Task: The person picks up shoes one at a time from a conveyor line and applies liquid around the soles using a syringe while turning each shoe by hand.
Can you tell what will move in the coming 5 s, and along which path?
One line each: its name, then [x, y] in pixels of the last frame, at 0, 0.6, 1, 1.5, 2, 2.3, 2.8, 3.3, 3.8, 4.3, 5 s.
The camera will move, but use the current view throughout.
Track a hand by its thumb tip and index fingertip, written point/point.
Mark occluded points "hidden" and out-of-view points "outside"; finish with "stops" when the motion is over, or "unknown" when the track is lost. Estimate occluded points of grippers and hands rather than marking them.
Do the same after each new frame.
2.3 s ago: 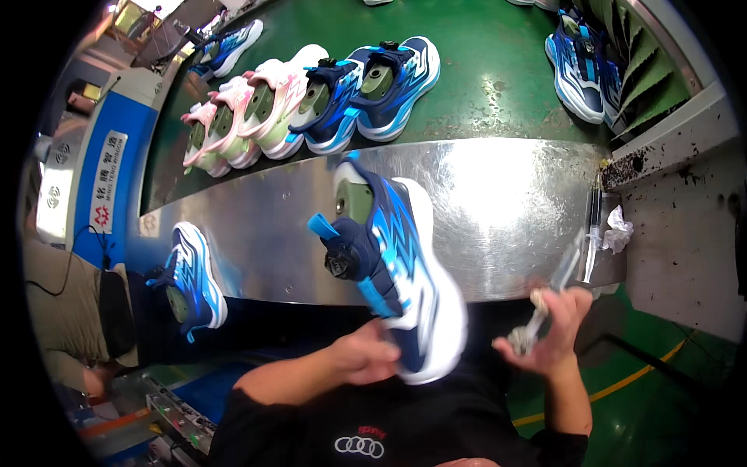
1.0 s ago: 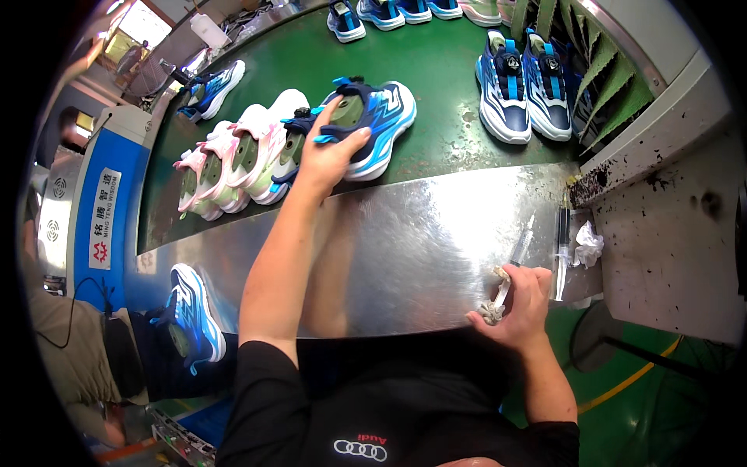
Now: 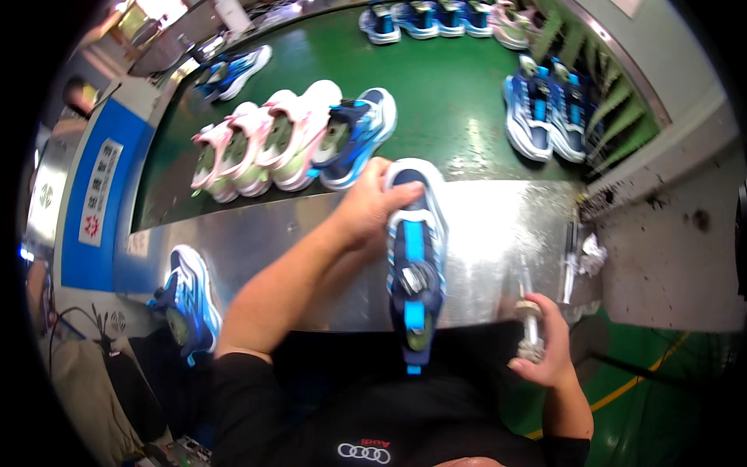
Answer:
clear syringe with padded plunger: [526, 301] [500, 300] [474, 290] [481, 295] [483, 293] [480, 308] [481, 341] [484, 353] [475, 342] [450, 339] [444, 360]
blue sneaker with white sole: [416, 259] [391, 279] [385, 287] [381, 280] [380, 259] [380, 255] [378, 262] [373, 268] [348, 283] [328, 293] [363, 311]
left hand: [412, 187]/[402, 174] [381, 282]/[384, 213] [388, 297]/[393, 224] [377, 281]/[379, 213] [354, 231]/[365, 184] [346, 209]/[372, 182] [329, 194]/[360, 182] [324, 189]/[351, 178] [290, 214]/[310, 208] [264, 290]/[277, 283] [358, 390]/[376, 347]
right hand: [508, 364]/[530, 294] [635, 378]/[525, 300] [594, 369]/[497, 279] [592, 380]/[504, 287] [572, 372]/[500, 289] [560, 383]/[486, 305] [552, 413]/[488, 342] [546, 418]/[492, 353] [530, 413]/[481, 345] [482, 420]/[455, 339] [471, 449]/[448, 361]

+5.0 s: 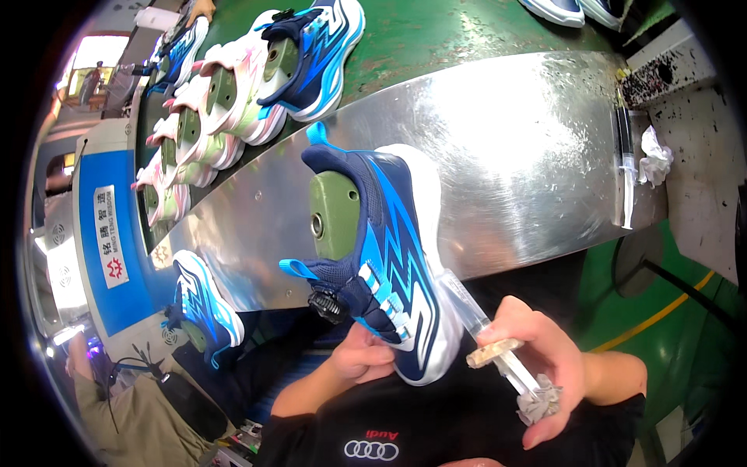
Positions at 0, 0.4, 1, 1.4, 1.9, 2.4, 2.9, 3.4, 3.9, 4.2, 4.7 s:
clear syringe with padded plunger: [482, 332] [546, 397] [569, 397] [549, 379] [537, 358] [600, 339] [601, 293] [584, 289] [565, 223] [570, 215] [584, 301]
blue sneaker with white sole: [379, 259] [402, 254] [438, 237] [441, 229] [433, 205] [457, 150] [457, 150] [340, 205] [301, 157] [310, 224] [336, 258]
left hand: [391, 358]/[406, 298] [443, 341]/[480, 295] [490, 298]/[515, 252] [503, 281]/[526, 240] [502, 271]/[536, 242] [441, 331]/[471, 282] [475, 309]/[502, 270] [340, 301]/[366, 261] [248, 243]/[247, 222] [277, 292]/[214, 253] [341, 310]/[262, 253]
right hand: [515, 447]/[486, 336] outside/[541, 413] outside/[551, 427] [494, 444]/[526, 400] [488, 405]/[511, 377] [517, 390]/[577, 364] [532, 354]/[597, 307] [537, 356]/[583, 296] [537, 297]/[566, 216] [545, 299]/[572, 194] [562, 428]/[590, 288]

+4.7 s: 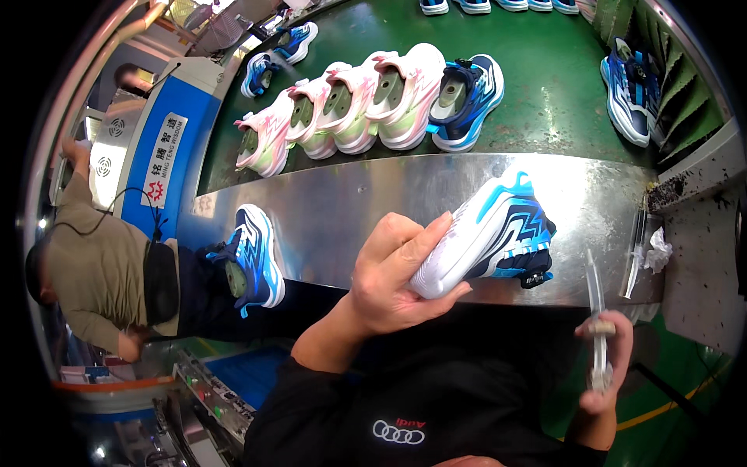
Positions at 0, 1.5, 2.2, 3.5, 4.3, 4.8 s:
clear syringe with padded plunger: [599, 315] [532, 349] [597, 268] [586, 256] [582, 292] [545, 283]
blue sneaker with white sole: [490, 236] [500, 220] [438, 227] [576, 85] stops
blue sneaker with white sole: [467, 102] [467, 102] [467, 102] [436, 157] [453, 225] [413, 239]
left hand: [454, 282]/[445, 216] [478, 256]/[471, 176] [399, 290]/[406, 250] [406, 183]/[393, 136] [450, 155]/[447, 134] [411, 235]/[423, 169]
right hand: [577, 409]/[602, 313] [559, 458]/[548, 368] [557, 325]/[596, 271] [545, 297]/[585, 254] [551, 359]/[583, 285] [646, 417]/[569, 271]

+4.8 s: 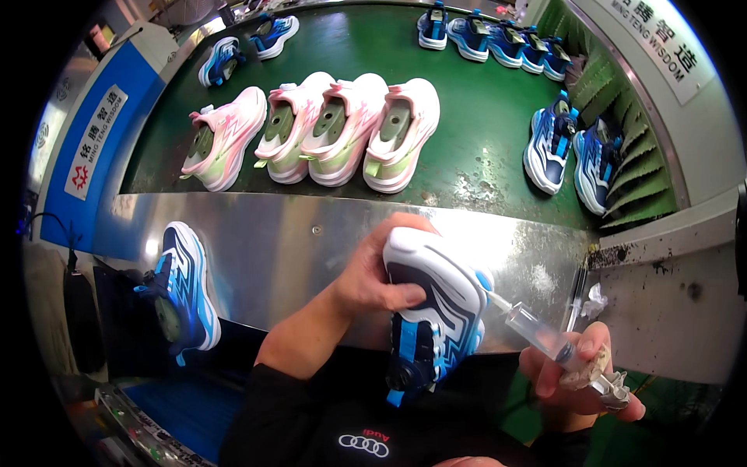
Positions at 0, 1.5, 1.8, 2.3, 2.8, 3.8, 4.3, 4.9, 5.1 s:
clear syringe with padded plunger: [560, 350] [509, 329] [500, 335] [494, 366] [493, 381] [468, 362] [464, 372] [495, 421] [517, 437]
blue sneaker with white sole: [434, 309] [431, 278] [432, 274] [430, 275] [427, 281] [351, 298] [372, 326] [398, 330] [419, 329]
left hand: [422, 301]/[434, 232] [394, 246]/[414, 209] [385, 230]/[407, 201] [370, 212]/[401, 196] [364, 198]/[392, 191] [272, 294]/[277, 279] [332, 388]/[338, 344] [399, 405]/[427, 374] [428, 399]/[455, 372]
right hand: [630, 417]/[584, 345] [576, 402]/[520, 328] [561, 409]/[507, 334] [547, 434]/[503, 368] [539, 441]/[503, 381] [490, 435]/[470, 363] [474, 449]/[467, 372] outside/[496, 426] outside/[520, 441]

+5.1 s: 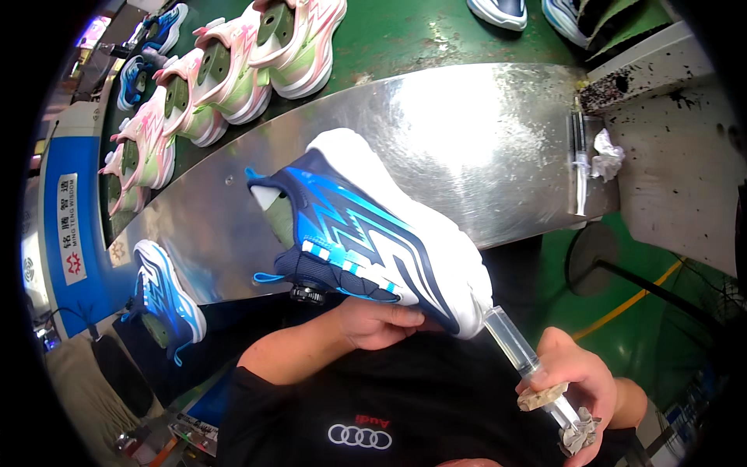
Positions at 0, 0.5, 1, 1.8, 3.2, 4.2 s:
clear syringe with padded plunger: [530, 369] [550, 365] [535, 352] [537, 349] [498, 337] [495, 331]
blue sneaker with white sole: [371, 236] [394, 225] [402, 219] [403, 218] [386, 198] [382, 195]
left hand: [413, 321]/[443, 279] [448, 283]/[468, 242] [463, 264]/[477, 226] [467, 260]/[478, 219] [457, 253]/[481, 228] [448, 250]/[476, 227]
right hand: outside/[531, 379] outside/[546, 390] [486, 452]/[522, 377] [491, 447]/[526, 375] [465, 378]/[477, 352] [467, 367]/[475, 347]

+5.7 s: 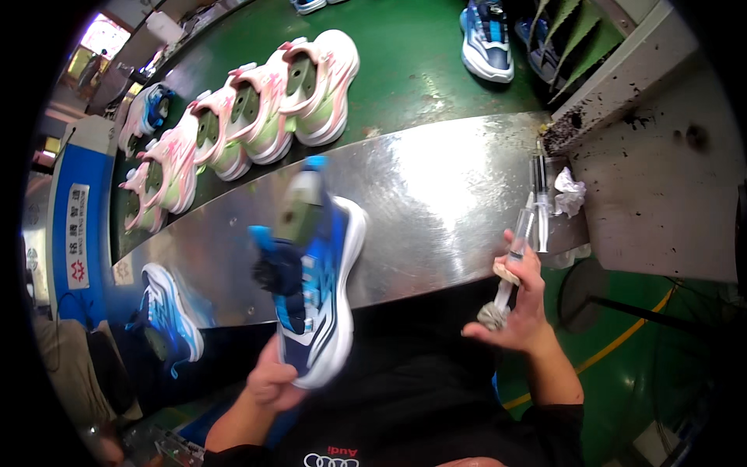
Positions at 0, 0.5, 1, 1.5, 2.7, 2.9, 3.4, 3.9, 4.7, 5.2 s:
clear syringe with padded plunger: [514, 259] [508, 243] [491, 415] [435, 404] [509, 270] [481, 263] [498, 272] [481, 261] [490, 262] [520, 264]
blue sneaker with white sole: [313, 278] [328, 301] [351, 293] [348, 297] [304, 275] [330, 264] [455, 58] stops
pink and white sneaker: [319, 88] [319, 88] [319, 88] [319, 88] [319, 88] [319, 88] [319, 88] [331, 84] [342, 235] [390, 229]
left hand: [299, 368]/[318, 314] [321, 317]/[279, 257] [347, 323]/[299, 254] [348, 326]/[305, 262] [266, 329]/[257, 283] [306, 339]/[305, 298] [384, 153]/[378, 145] [344, 106]/[308, 77] [298, 235]/[288, 192] [368, 138]/[345, 118]
right hand: [464, 332]/[510, 265] [510, 299]/[515, 227] outside/[510, 430] outside/[445, 425] [469, 360]/[509, 269] [449, 319]/[478, 257] [469, 337]/[492, 272] [480, 320]/[474, 266] [477, 321]/[492, 246] [510, 329]/[523, 251]

